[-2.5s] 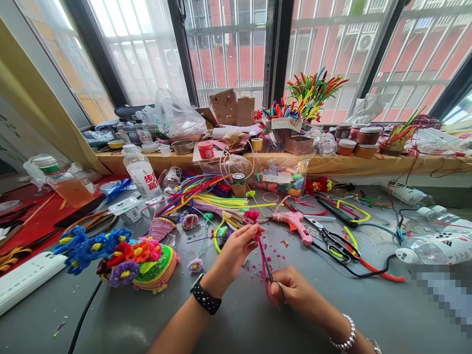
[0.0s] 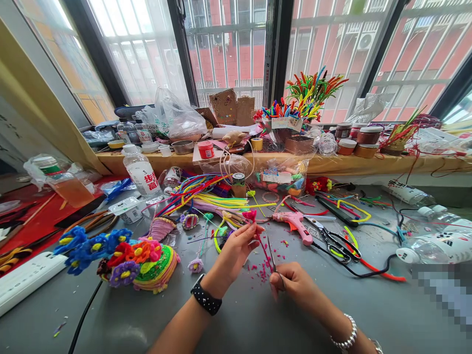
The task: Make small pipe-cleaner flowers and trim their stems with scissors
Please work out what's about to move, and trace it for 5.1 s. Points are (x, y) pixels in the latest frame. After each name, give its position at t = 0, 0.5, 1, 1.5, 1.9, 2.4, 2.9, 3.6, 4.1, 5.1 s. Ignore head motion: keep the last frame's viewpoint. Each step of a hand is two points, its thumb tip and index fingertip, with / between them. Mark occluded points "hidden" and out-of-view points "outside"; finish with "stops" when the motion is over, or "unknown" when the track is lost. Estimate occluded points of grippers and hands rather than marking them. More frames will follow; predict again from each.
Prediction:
magenta pipe-cleaner flower: (257, 234) (261, 229) (260, 227) (256, 226) (259, 231) (256, 228) (256, 228) (256, 228) (252, 225) (256, 228)
small silver scissors: (273, 264) (282, 258) (286, 255) (274, 281) (274, 285) (274, 281) (276, 276) (271, 282) (277, 262) (271, 277)
left hand: (256, 227)/(261, 230) (267, 235)/(268, 235) (262, 231)/(263, 231) (259, 228)/(257, 232) (264, 232)/(260, 237) (260, 230)/(256, 236) (261, 230)/(255, 237) (261, 229)/(255, 236) (257, 227)/(253, 233) (261, 231)/(257, 238)
right hand: (268, 274)/(274, 299) (267, 265)/(269, 279) (271, 260)/(270, 276) (278, 292)/(269, 314) (277, 301)/(273, 324) (268, 291)/(283, 318) (282, 289)/(275, 319) (269, 293)/(278, 327) (280, 273)/(276, 311) (270, 289)/(278, 317)

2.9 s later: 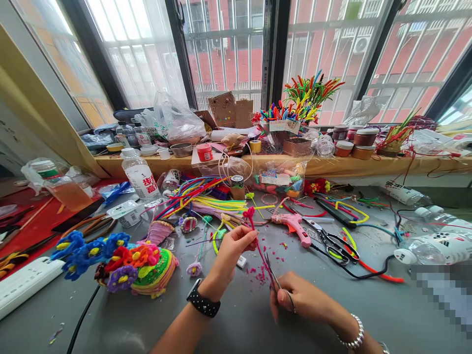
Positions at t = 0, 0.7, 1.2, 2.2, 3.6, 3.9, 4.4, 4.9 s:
small silver scissors: (274, 279) (269, 285) (275, 265) (270, 280) (271, 281) (271, 281) (272, 280) (269, 277)
right hand: (279, 293)/(274, 323) (267, 297)/(277, 331) (278, 277)/(274, 314) (268, 293)/(277, 321) (269, 290)/(273, 321) (264, 288)/(277, 319) (270, 288)/(270, 319) (264, 286)/(277, 316)

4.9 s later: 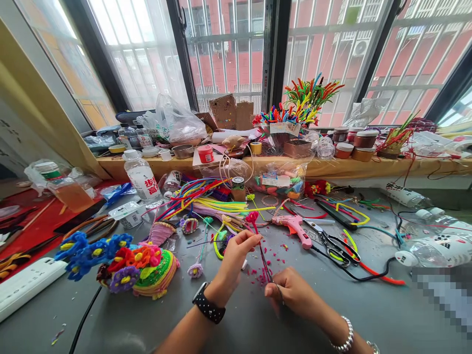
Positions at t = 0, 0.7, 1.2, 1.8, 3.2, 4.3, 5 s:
magenta pipe-cleaner flower: (257, 234) (265, 231) (268, 237) (276, 245) (275, 244) (278, 247) (275, 243)
small silver scissors: (270, 278) (288, 257) (277, 257) (279, 268) (280, 268) (282, 270) (282, 266)
left hand: (261, 237)/(257, 246) (270, 242)/(269, 248) (272, 249)/(272, 258) (278, 261)/(277, 272) (278, 259)/(276, 269) (279, 264)/(279, 274) (276, 258)/(275, 268)
right hand: (266, 288)/(278, 318) (270, 264)/(270, 286) (277, 270)/(272, 293) (278, 277)/(276, 300) (276, 277)/(283, 311) (282, 278)/(279, 302) (278, 276)/(282, 309)

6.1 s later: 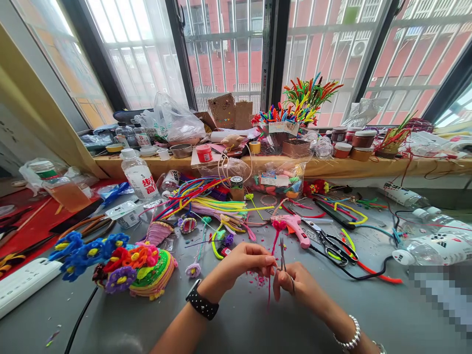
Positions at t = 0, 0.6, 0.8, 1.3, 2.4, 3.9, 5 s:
magenta pipe-cleaner flower: (274, 245) (278, 248) (276, 248) (269, 239) (264, 231) (273, 242) (272, 244)
small silver scissors: (283, 262) (281, 266) (281, 264) (281, 266) (281, 257) (277, 271) (276, 271)
left hand: (275, 259)/(273, 269) (277, 265)/(275, 274) (277, 264)/(274, 273) (274, 255)/(273, 264) (268, 244)/(265, 250) (274, 257)/(270, 267) (275, 259)/(270, 268)
right hand: (279, 272)/(277, 304) (278, 275)/(276, 301) (278, 274)/(278, 306) (275, 277)/(279, 313) (279, 269)/(273, 293) (277, 284)/(278, 311) (277, 279)/(276, 311)

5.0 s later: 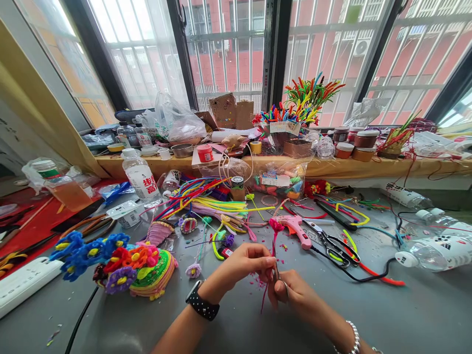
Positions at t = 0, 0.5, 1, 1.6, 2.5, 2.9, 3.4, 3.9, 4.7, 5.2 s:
magenta pipe-cleaner flower: (274, 245) (270, 246) (270, 249) (269, 248) (249, 223) (249, 224) (251, 224) (249, 222) (245, 212) (246, 224)
small silver scissors: (277, 273) (275, 274) (274, 275) (274, 276) (287, 272) (290, 275) stops
pink hot glue gun: (294, 225) (294, 225) (294, 225) (294, 225) (294, 225) (294, 224) (292, 222) (292, 219) (315, 208) (308, 195)
left hand: (277, 260)/(271, 270) (276, 258)/(268, 265) (276, 263)/(267, 268) (274, 261)/(266, 265) (257, 231)/(252, 237) (257, 232)/(252, 239) (258, 233)/(253, 240) (255, 231)/(252, 237) (246, 224)/(247, 225) (253, 230)/(259, 235)
right hand: (279, 281)/(277, 313) (272, 281)/(279, 309) (276, 282)/(278, 316) (268, 283)/(279, 312) (301, 287)/(298, 277) (295, 225)/(303, 226) (289, 230)/(301, 224) (292, 226)/(302, 221) (314, 216)/(321, 214) (307, 206)/(315, 199)

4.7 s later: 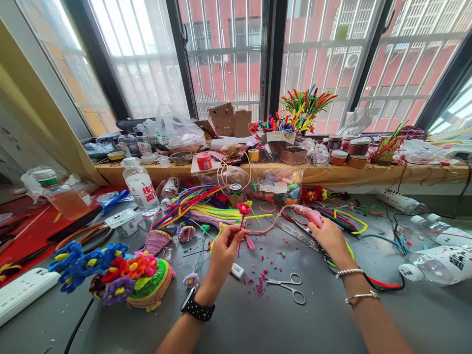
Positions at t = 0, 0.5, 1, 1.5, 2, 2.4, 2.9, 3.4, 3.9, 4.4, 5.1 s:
magenta pipe-cleaner flower: (243, 220) (244, 232) (254, 236) (253, 234) (235, 225) stops
pink hot glue gun: (311, 215) (303, 203) (290, 207) (291, 206) (300, 204) (302, 210) (301, 222) (307, 222) (301, 239) (295, 242) (298, 238)
left hand: (244, 232)/(245, 233) (250, 238)/(257, 243) (255, 244)/(257, 255) (255, 243)/(258, 252) (244, 233)/(250, 241) stops
right hand: (311, 223)/(318, 221) (304, 213)/(311, 207) (293, 220)/(300, 207) (294, 219)/(302, 207) (301, 213)/(306, 214) (317, 224)/(306, 216) (319, 243)/(305, 228) (321, 238)/(311, 225) (307, 239)/(302, 244) (307, 235)/(301, 252) (305, 250)/(298, 243)

